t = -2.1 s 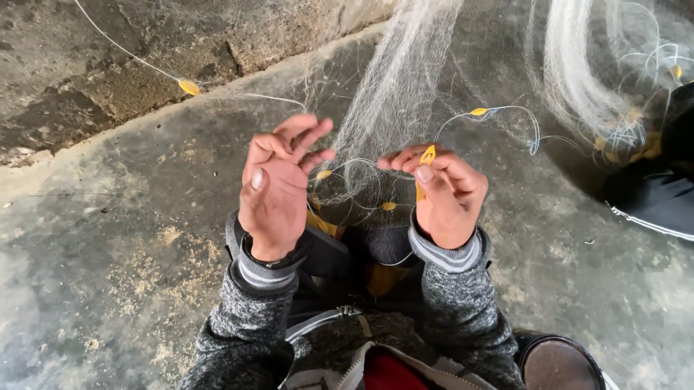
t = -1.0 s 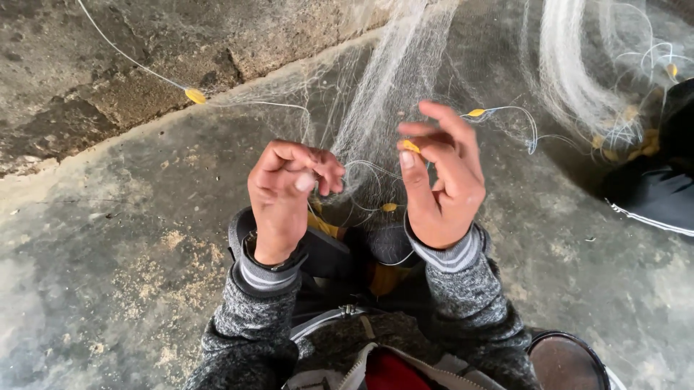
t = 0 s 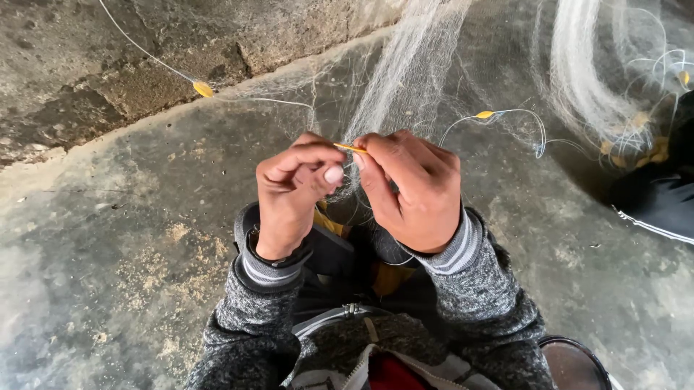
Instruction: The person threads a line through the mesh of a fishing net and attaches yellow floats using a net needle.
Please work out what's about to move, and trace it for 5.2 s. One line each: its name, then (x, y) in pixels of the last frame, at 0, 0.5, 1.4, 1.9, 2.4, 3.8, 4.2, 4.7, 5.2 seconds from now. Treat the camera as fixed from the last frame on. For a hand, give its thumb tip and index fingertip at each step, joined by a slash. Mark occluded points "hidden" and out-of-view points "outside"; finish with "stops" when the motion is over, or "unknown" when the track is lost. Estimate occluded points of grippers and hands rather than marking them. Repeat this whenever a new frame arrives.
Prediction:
yellow net needle: (358, 152) (398, 101) (582, 81) (395, 130) (426, 138) (425, 158) (383, 217) (370, 149) (354, 147)
left hand: (340, 172)/(340, 155) (305, 159)/(314, 159) (310, 167)/(310, 168) (301, 159)/(305, 162) (289, 138)/(293, 143) (316, 157)/(322, 156) (298, 147)/(305, 150) (307, 157)/(313, 157) (300, 160)/(306, 159)
right hand: (365, 149)/(357, 146) (398, 117)/(386, 117) (587, 78)/(568, 71) (395, 130)/(381, 130) (427, 134)/(412, 142) (438, 146)/(417, 144) (385, 218)/(368, 215) (389, 146)/(374, 136) (371, 143)/(354, 136)

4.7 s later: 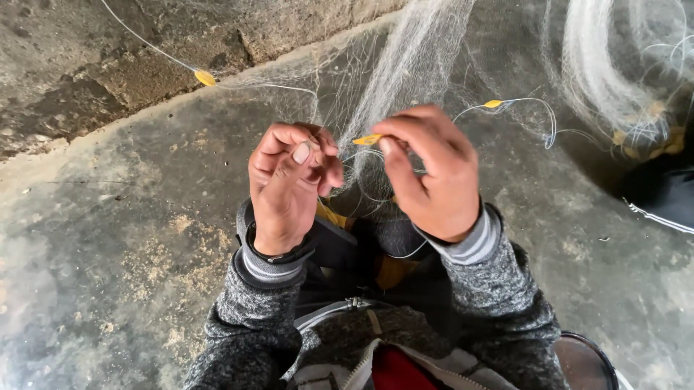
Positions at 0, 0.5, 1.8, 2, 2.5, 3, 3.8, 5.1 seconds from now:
yellow net needle: (372, 140) (355, 137) (409, 128) (437, 100) (354, 127) (359, 137) (344, 158) (301, 281)
white fishing net with yellow floats: (396, 92) (390, 86) (385, 84) (388, 77) (390, 75) (392, 77) (383, 84) (408, 102)
left hand: (305, 148)/(312, 149) (298, 152)/(305, 151) (310, 148)/(314, 148) (303, 151)/(310, 154) (298, 161)/(305, 161) (298, 158)/(305, 154) (317, 160)/(321, 158) (362, 169)/(363, 162)
right hand: (391, 136)/(376, 126) (373, 134)/(355, 126) (412, 127)/(383, 130) (461, 108)/(411, 95) (371, 121)/(362, 118) (360, 133)/(355, 126) (352, 145)/(343, 138) (314, 279)/(286, 280)

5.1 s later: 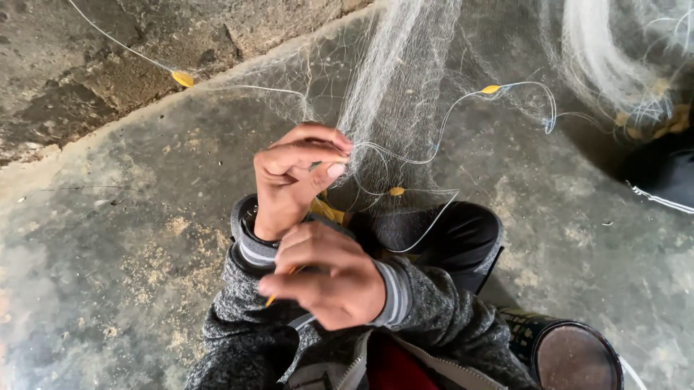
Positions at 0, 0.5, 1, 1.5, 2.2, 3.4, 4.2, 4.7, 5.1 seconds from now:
yellow net needle: (278, 290) (374, 171) (335, 205) (316, 255) (385, 175) (400, 196) (402, 144) (399, 122) (423, 135)
white fishing net with yellow floats: (388, 95) (393, 90) (392, 84) (391, 88) (396, 89) (383, 84) (376, 86) stops
left hand: (344, 168)/(344, 161) (342, 168)/(342, 159) (362, 163)/(360, 153) (372, 170)/(373, 161) (357, 168)/(362, 161) (332, 153)/(332, 150) (302, 129)/(307, 140) (310, 129)/(311, 137) (312, 129)/(313, 133)
right hand: (291, 289)/(263, 290) (375, 170)/(374, 156) (338, 210)/(330, 197) (324, 248)/(307, 243) (389, 171)/(386, 158) (393, 206)/(391, 201) (398, 146)/(392, 146) (379, 123)/(370, 121) (392, 132)/(384, 130)

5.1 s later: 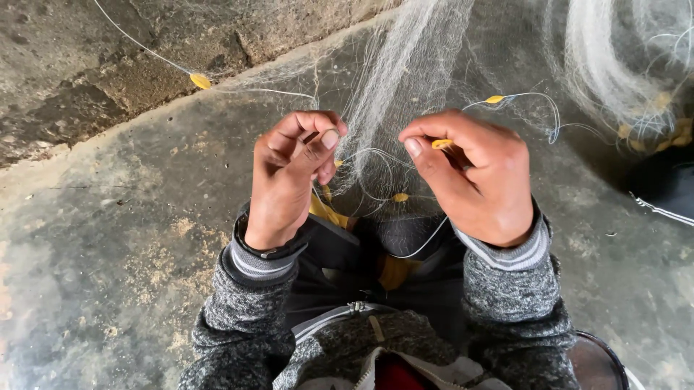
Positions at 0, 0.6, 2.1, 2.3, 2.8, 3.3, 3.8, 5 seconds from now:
yellow net needle: (441, 143) (454, 155) (458, 81) (462, 96) (398, 124) (418, 126) (394, 127) (431, 147)
white fishing net with yellow floats: (394, 92) (392, 95) (392, 99) (400, 98) (410, 86) (412, 87) (410, 87) (409, 96)
left hand: (333, 135)/(333, 139) (328, 130)/(328, 134) (336, 140)/(339, 146) (329, 135)/(333, 143) (322, 137)/(326, 140) (325, 133)/(329, 138) (328, 134)/(328, 126) (342, 122)/(348, 116)
right hand: (412, 139)/(403, 137) (414, 146)/(410, 138) (430, 65)/(425, 74) (428, 84)/(424, 82) (365, 137)/(359, 131) (385, 132)/(381, 128) (365, 139)/(357, 133) (402, 155)/(402, 152)

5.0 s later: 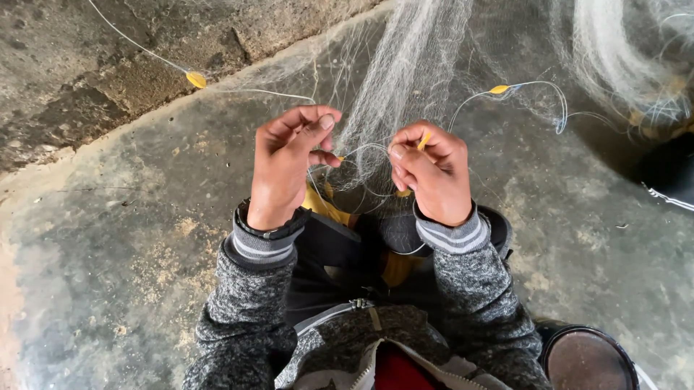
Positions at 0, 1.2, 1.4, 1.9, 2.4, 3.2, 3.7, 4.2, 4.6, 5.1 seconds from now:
yellow net needle: (423, 142) (424, 139) (427, 146) (474, 177) (515, 176) (516, 191) (480, 143) (464, 135) (463, 130) (448, 139)
white fishing net with yellow floats: (399, 89) (408, 91) (403, 93) (401, 101) (419, 111) (422, 113) (410, 112) (399, 114) (401, 108) (404, 101)
left hand: (330, 118)/(337, 112) (280, 97)/(293, 81) (247, 106)/(264, 100) (332, 148)/(330, 153) (340, 219)/(375, 186) (414, 194)/(425, 192) (260, 199)/(334, 147) (357, 147)/(392, 145) (323, 152)/(328, 148) (288, 151)/(316, 156)
right hand: (393, 151)/(393, 147) (394, 141)/(391, 149) (395, 154)/(395, 151) (436, 190)/(430, 183) (484, 188)/(477, 181) (483, 206)/(474, 200) (456, 148)/(452, 143) (434, 136)/(430, 138) (433, 133)/(431, 137) (418, 140)/(413, 141)

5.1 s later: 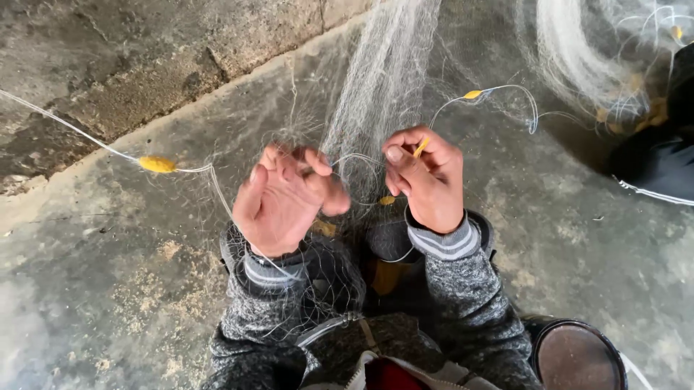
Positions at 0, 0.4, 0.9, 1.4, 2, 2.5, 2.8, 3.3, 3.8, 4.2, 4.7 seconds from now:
yellow net needle: (421, 147) (420, 147) (461, 175) (429, 142) (461, 130) (374, 152) (412, 143) (412, 153) (407, 156) (413, 161) (428, 152)
white fishing net with yellow floats: (374, 114) (371, 114) (365, 114) (361, 117) (360, 109) (364, 98) (362, 105) (359, 111) stops
left hand: (262, 168)/(290, 172) (245, 181)/(264, 181) (244, 178)/(264, 172) (213, 189)/(251, 159) (279, 150)/(298, 142) (241, 153)/(286, 143) (224, 146)/(261, 131) (204, 160)/(256, 147) (222, 167)/(277, 141) (188, 173)/(275, 147) (192, 202)/(274, 179)
right hand: (392, 150)/(388, 151) (392, 151)/(386, 147) (431, 166)/(418, 136) (398, 142)/(396, 135) (430, 95)/(427, 100) (334, 163)/(321, 120) (371, 146)/(370, 137) (377, 151)/(376, 146) (373, 154)/(372, 148) (380, 159)/(377, 152) (395, 147)/(391, 137)

